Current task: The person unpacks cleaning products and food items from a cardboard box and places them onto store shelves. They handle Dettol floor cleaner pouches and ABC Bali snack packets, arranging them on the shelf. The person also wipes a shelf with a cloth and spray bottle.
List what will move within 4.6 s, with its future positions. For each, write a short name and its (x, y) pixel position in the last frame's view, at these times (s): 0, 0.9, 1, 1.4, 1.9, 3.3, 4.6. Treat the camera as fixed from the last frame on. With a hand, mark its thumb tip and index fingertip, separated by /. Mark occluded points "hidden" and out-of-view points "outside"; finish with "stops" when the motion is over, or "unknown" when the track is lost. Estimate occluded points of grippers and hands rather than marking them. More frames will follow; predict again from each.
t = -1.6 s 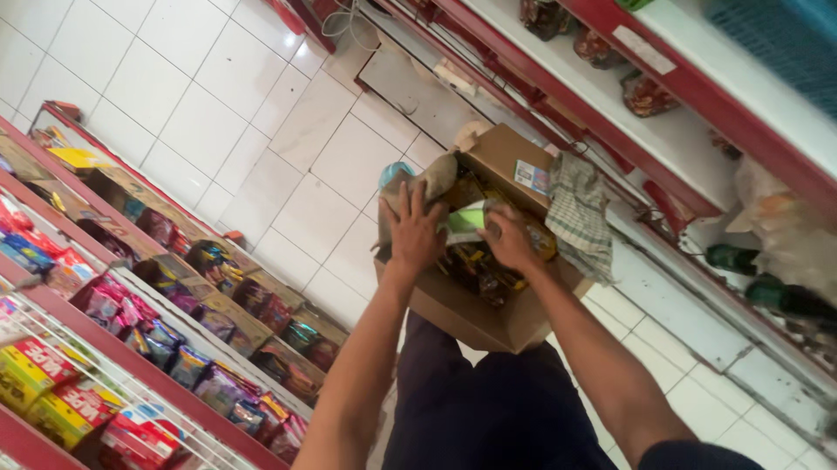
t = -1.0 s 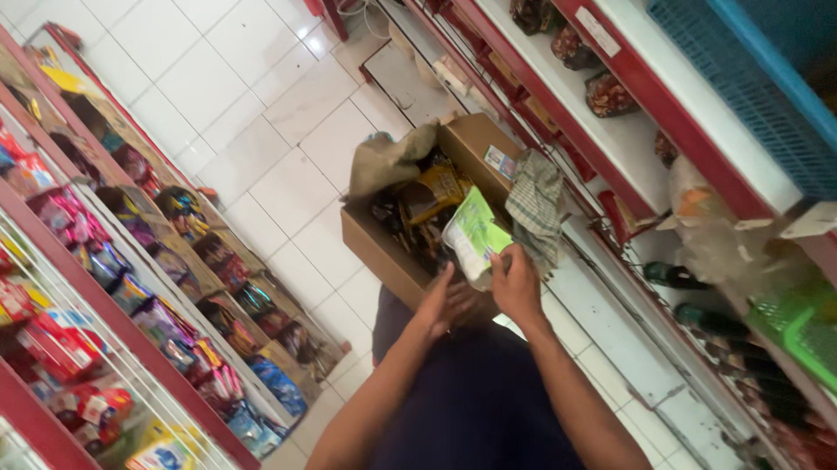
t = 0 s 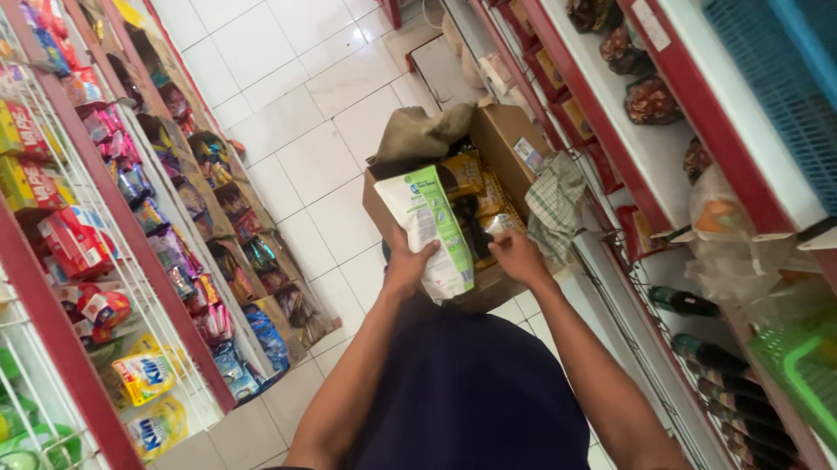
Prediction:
green Dettol floor cleaner pouch: (429, 232) (425, 231) (427, 230) (436, 212) (436, 201) (386, 164) (447, 243)
black handheld barcode scanner: (471, 219) (481, 211) (483, 212) (515, 222) (511, 226) (510, 256) hidden
green checkered cloth: (557, 205) (557, 205) (557, 205) (557, 205) (557, 205) (557, 205) (534, 209)
left hand: (438, 244)/(413, 219) (431, 241)/(407, 216) (431, 239)/(413, 218) (435, 238)/(422, 209) (444, 263)/(415, 194) (419, 224)/(380, 172) (458, 285)/(437, 235)
right hand: (490, 245)/(499, 241) (481, 221)/(498, 207) (483, 220)/(496, 209) (488, 251)/(495, 223) (480, 259)/(492, 218) (492, 269)/(494, 253) (526, 225)/(536, 214)

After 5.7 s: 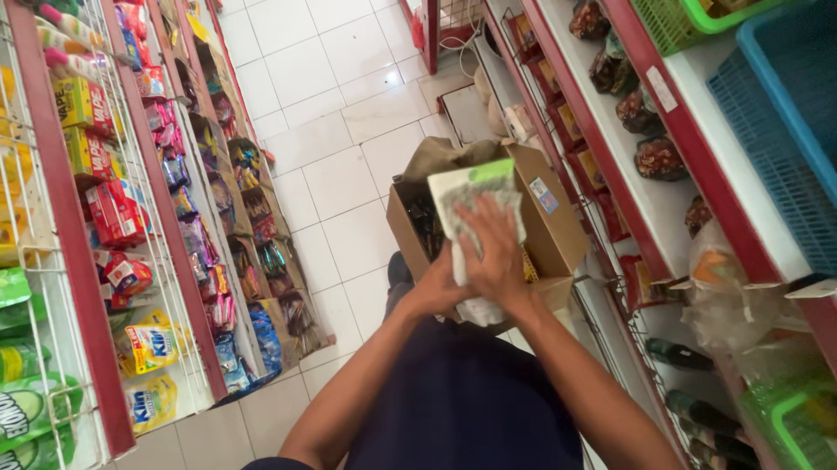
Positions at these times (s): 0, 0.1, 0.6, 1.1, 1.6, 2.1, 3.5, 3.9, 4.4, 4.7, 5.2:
green Dettol floor cleaner pouch: (476, 215) (464, 208) (465, 206) (445, 194) (438, 186) (476, 218) (477, 266) (432, 215) (444, 256) (455, 260) (450, 247)
green checkered cloth: (479, 213) (467, 238) (465, 200) (469, 226) (464, 234) (536, 204) (487, 185) (472, 268) (531, 237) (537, 239) (546, 260)
left hand: (480, 289)/(458, 229) (471, 278)/(453, 223) (479, 280)/(456, 217) (441, 239)/(440, 216) (423, 224)/(432, 211) (447, 231)/(455, 214) (460, 265)/(479, 269) (405, 226)/(444, 221) (420, 257)/(448, 255) (435, 260)/(463, 263) (434, 259)/(452, 251)
right hand: (464, 236)/(458, 206) (457, 267)/(447, 240) (455, 221)/(449, 187) (464, 251)/(453, 213) (452, 275)/(439, 238) (528, 213)/(531, 193) (466, 226)/(466, 185) (466, 306)/(459, 269) (541, 245)/(546, 230) (520, 262)/(531, 241) (477, 283)/(484, 246)

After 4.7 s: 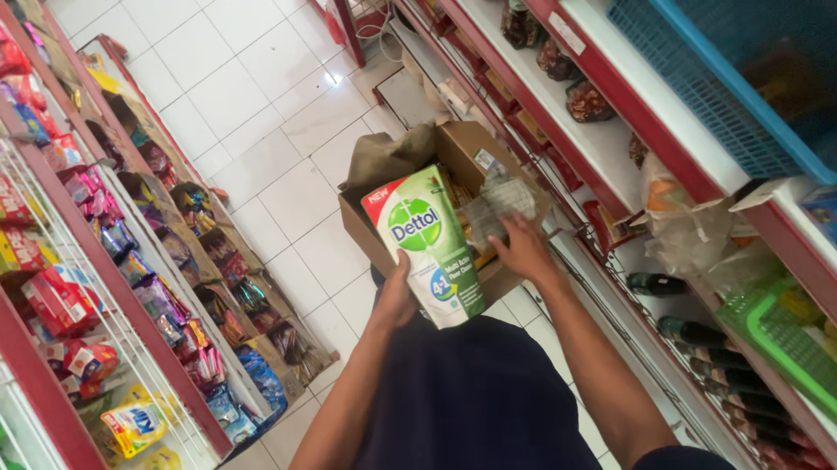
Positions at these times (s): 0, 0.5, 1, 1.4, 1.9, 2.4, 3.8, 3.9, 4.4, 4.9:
green Dettol floor cleaner pouch: (424, 245) (412, 235) (307, 273) (257, 241) (170, 238) outside outside outside outside outside
green checkered cloth: (501, 209) (534, 199) stops
left hand: (403, 250)/(433, 247) (398, 250)/(417, 238) (252, 283)/(267, 269) (210, 278)/(230, 267) (93, 299)/(126, 277) outside outside outside outside outside
right hand: (490, 235)/(498, 211) (446, 266)/(448, 226) (360, 282)/(352, 248) (290, 192)/(287, 198) (275, 254)/(235, 214) (88, 412)/(5, 372) outside outside outside outside

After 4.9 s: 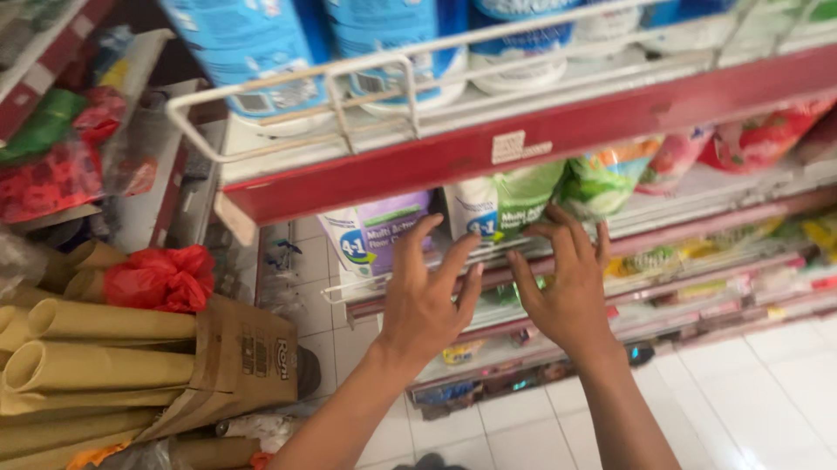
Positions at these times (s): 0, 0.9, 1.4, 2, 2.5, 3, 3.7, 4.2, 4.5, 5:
left hand: (476, 268)/(473, 237) outside outside outside outside outside outside outside outside outside
right hand: (511, 252)/(530, 224) outside outside outside outside outside outside outside outside outside

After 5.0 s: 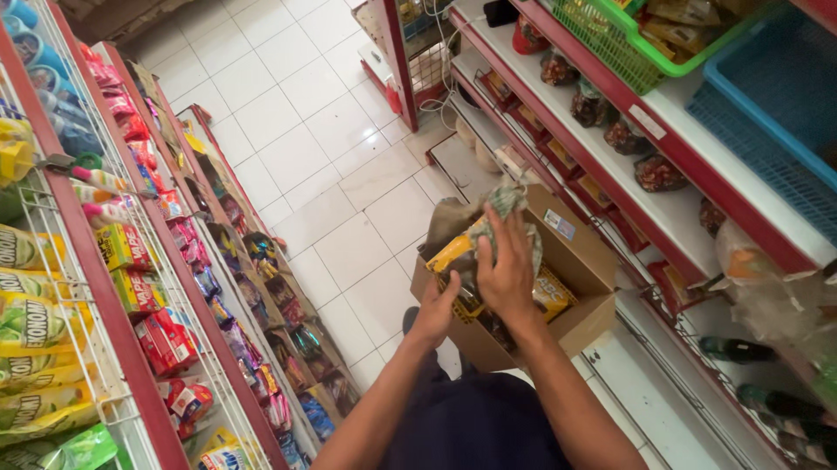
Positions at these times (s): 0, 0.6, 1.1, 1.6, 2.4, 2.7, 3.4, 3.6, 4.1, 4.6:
green checkered cloth: (504, 222) (532, 267) (494, 334) (523, 363) (531, 294) (526, 295) (503, 238) stops
yellow ABC Bali packet: (458, 265) (474, 255) (485, 275) (530, 295) (532, 248) (532, 248) hidden hidden hidden hidden
olive-brown cloth: (447, 222) (447, 222) (447, 222) (447, 222) (473, 236) (491, 242) (436, 144) (416, 124) (380, 128) (411, 107)
blue spray bottle: (464, 182) (464, 182) (464, 182) (464, 182) (464, 182) (475, 219) (434, 170) (419, 140) (430, 137) (382, 126)
left hand: (455, 273)/(462, 260) (431, 257)/(464, 265) (458, 273)/(462, 274) (520, 296)/(514, 294) (479, 260)/(483, 249) (472, 245)/(482, 230) (409, 118)/(406, 112) (386, 102)/(383, 101) (361, 85)/(356, 75) (389, 103)/(393, 89)
right hand: (481, 241)/(485, 206) (541, 287)/(548, 264) (502, 344)/(515, 338) (540, 372)/(544, 379) (538, 304)/(553, 302) (503, 298)/(514, 291) (419, 193)/(448, 147) (411, 167)/(429, 121) (408, 164)/(446, 133) (367, 151)/(391, 107)

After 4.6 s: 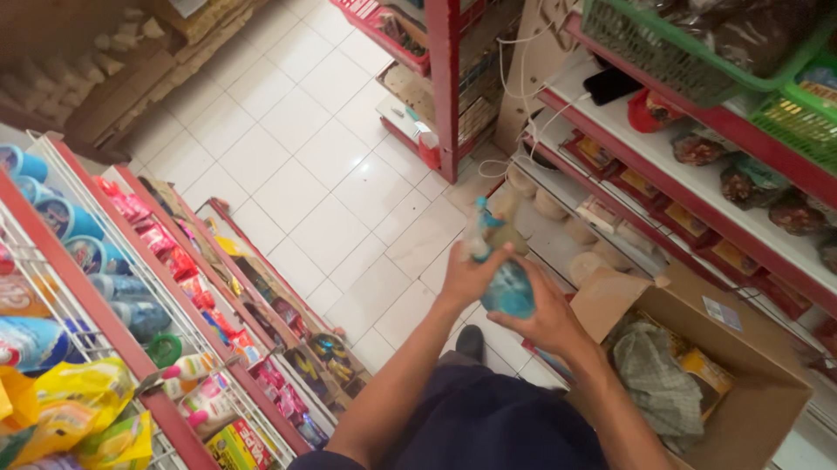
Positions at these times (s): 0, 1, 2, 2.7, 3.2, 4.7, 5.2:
olive-brown cloth: (504, 225) (504, 222) (512, 242) (535, 264) (585, 263) outside outside
blue spray bottle: (504, 278) (480, 293) (475, 302) (494, 317) (530, 318) outside outside
left hand: (509, 250)/(500, 223) (485, 279)/(483, 243) (477, 281)/(486, 249) (498, 305)/(506, 250) (552, 278)/(564, 274) outside outside
right hand: (495, 317)/(515, 257) (517, 226)/(511, 220) (520, 254)/(518, 242) (539, 265)/(531, 262) (577, 291)/(588, 271) outside outside

